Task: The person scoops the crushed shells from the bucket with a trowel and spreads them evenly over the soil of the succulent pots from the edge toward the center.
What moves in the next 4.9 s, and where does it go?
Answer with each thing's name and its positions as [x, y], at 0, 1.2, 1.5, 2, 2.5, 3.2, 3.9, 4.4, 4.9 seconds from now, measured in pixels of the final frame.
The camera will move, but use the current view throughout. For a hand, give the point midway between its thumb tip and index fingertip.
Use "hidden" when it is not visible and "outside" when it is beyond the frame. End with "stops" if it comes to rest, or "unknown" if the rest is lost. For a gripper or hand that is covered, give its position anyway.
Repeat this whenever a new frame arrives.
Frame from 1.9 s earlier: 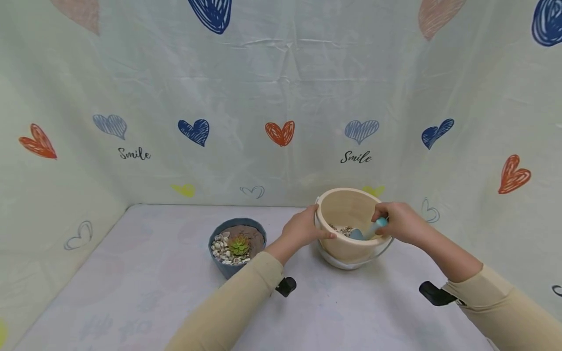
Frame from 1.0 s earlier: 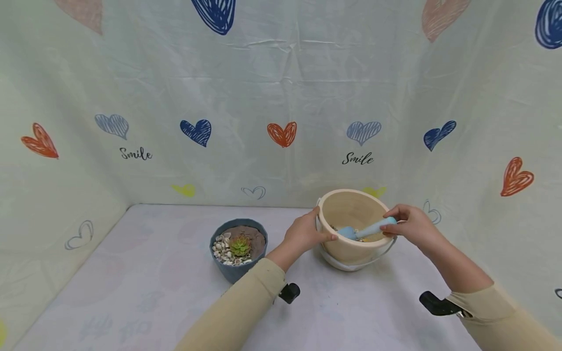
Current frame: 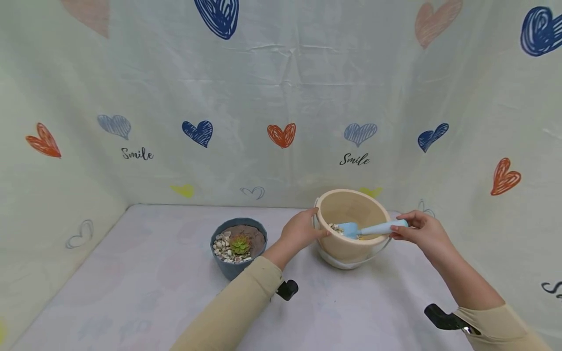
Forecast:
light blue plastic trowel: [367, 230] [359, 210] [332, 210] [296, 215] [274, 221] [260, 225] [258, 222] [257, 222] [254, 221]
left hand: [321, 222] [295, 221] [281, 224] [252, 226] [227, 238] [218, 240] stops
right hand: [394, 225] [391, 205] [363, 203] [324, 207] [299, 211] [281, 215] [277, 211] [273, 208] [267, 207]

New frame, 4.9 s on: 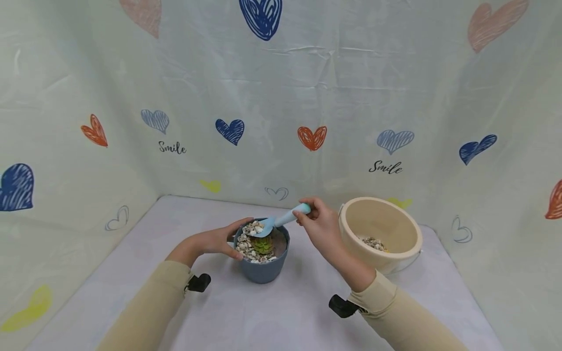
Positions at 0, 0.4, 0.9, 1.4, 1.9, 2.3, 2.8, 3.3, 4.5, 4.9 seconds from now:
light blue plastic trowel: [279, 221] [279, 221] [280, 220] [281, 220] [278, 220] [278, 220] [278, 220] [282, 217] [363, 210] [402, 216]
left hand: [244, 238] [244, 239] [244, 241] [244, 243] [244, 246] [243, 248] [244, 250] [243, 251] [273, 211] [313, 219]
right hand: [293, 208] [293, 207] [292, 206] [291, 205] [288, 204] [287, 203] [287, 203] [291, 201] [385, 198] [428, 207]

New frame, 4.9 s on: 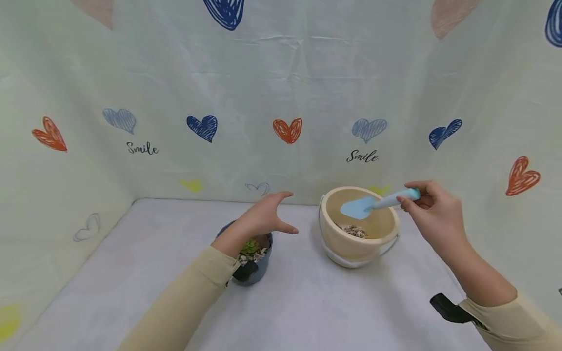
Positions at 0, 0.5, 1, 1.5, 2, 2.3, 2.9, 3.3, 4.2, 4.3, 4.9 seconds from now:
light blue plastic trowel: [378, 204] [385, 216] [377, 226] [371, 231] [366, 230] [365, 229] [365, 229] [364, 227] [370, 224] [371, 224] [381, 223]
left hand: [293, 213] [326, 219] [333, 219] unknown
right hand: [402, 194] [392, 213] [383, 224] [376, 228] [371, 225] [371, 223] [374, 221] [377, 219] [397, 217] [400, 216] [413, 214]

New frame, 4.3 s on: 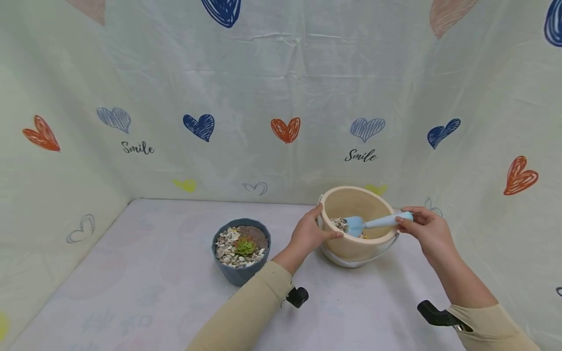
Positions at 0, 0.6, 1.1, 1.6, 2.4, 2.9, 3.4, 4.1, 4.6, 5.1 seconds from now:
light blue plastic trowel: [370, 224] [380, 223] [384, 218] [379, 216] [341, 208] [314, 211] [297, 223] [288, 231] stops
right hand: [398, 216] [412, 214] [417, 210] [415, 211] [373, 201] [346, 204] [328, 215] [319, 227] stops

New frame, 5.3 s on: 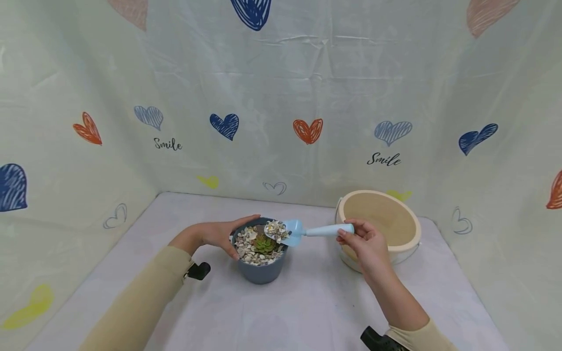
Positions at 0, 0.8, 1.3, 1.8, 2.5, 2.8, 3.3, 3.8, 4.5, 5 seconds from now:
light blue plastic trowel: [308, 232] [302, 232] [296, 235] [290, 236] [283, 232] [279, 231] [280, 230] [280, 230] [281, 227] [285, 224]
blue pot with succulent: [260, 251] [265, 254] [267, 256] [267, 258] [268, 256] [269, 257] [271, 258] [273, 258] stops
left hand: [247, 238] [249, 245] [251, 249] [247, 250] [249, 245] [252, 245] [255, 246] [256, 248] stops
right hand: [339, 229] [334, 229] [325, 228] [316, 225] [302, 218] [296, 213] [294, 211] [291, 209] [291, 204] [296, 202]

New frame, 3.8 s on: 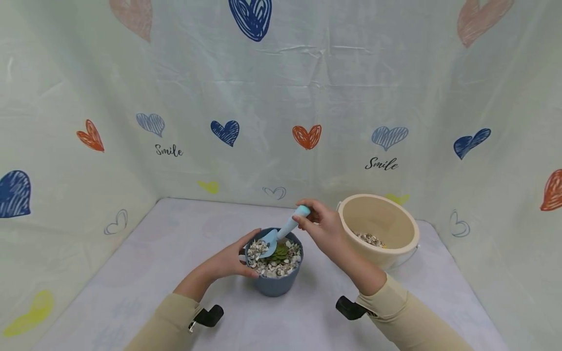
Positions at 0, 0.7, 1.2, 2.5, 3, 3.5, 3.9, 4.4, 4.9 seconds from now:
light blue plastic trowel: [281, 233] [281, 230] [286, 228] [287, 233] [289, 228] [294, 226] [290, 227] [294, 231] [326, 231]
left hand: [257, 252] [258, 253] [259, 254] [260, 258] [261, 259] [261, 259] [260, 259] [260, 258] [270, 237]
right hand: [292, 213] [291, 208] [296, 206] [296, 214] [298, 210] [303, 208] [299, 211] [303, 214] [343, 220]

